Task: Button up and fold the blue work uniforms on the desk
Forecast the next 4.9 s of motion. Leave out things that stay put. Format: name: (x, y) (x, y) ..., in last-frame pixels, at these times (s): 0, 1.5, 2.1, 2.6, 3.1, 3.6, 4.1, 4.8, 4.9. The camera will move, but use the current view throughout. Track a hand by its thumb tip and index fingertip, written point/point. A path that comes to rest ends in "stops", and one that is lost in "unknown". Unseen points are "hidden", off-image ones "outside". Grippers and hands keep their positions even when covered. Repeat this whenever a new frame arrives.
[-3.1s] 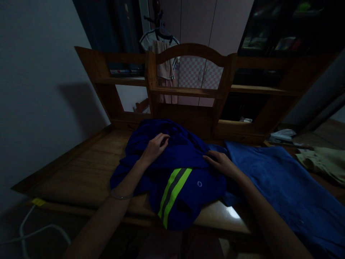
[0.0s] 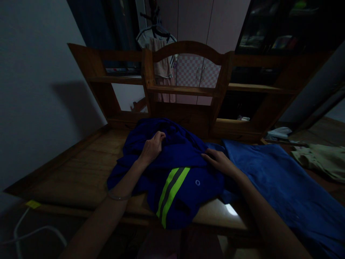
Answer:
left hand: (164, 138)/(165, 137) (154, 135)/(155, 135) (156, 133)/(157, 132) (157, 133)/(159, 133) (157, 135)/(160, 132) (163, 136)/(161, 134) (161, 135)/(160, 136) (157, 134)/(156, 135) (158, 134)/(157, 136)
right hand: (204, 155)/(205, 159) (211, 147)/(210, 149) (211, 149)/(208, 145) (210, 150)/(205, 150) (211, 150)/(207, 151) (211, 150)/(206, 152) (210, 151)/(206, 153) (204, 157)/(203, 157) (203, 160)/(202, 158)

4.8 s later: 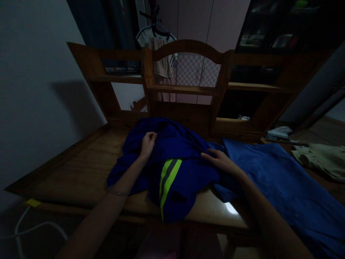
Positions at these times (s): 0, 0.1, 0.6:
right hand: (204, 156)/(203, 156) (203, 159)/(202, 157) (208, 152)/(207, 148)

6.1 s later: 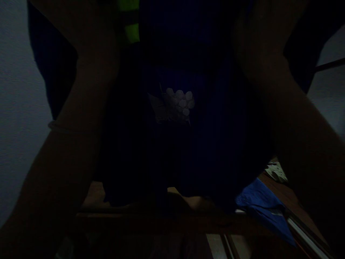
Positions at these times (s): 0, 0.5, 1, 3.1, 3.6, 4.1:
dark blue work jacket with reflective stripes: (175, 104) (182, 166) (179, 179) hidden (176, 199) (175, 199)
right hand: outside (209, 116)/(212, 100) (201, 155)/(201, 148) unknown

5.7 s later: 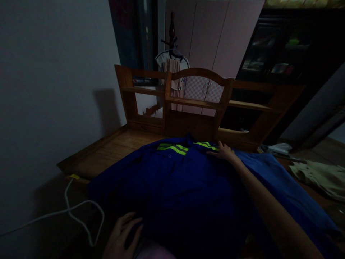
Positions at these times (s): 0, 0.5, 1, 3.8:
dark blue work jacket with reflective stripes: (178, 191) (181, 190) (186, 180) (183, 180)
left hand: (138, 227)/(141, 221) (152, 143)/(143, 146) (143, 110)/(137, 114) (141, 220)/(140, 209)

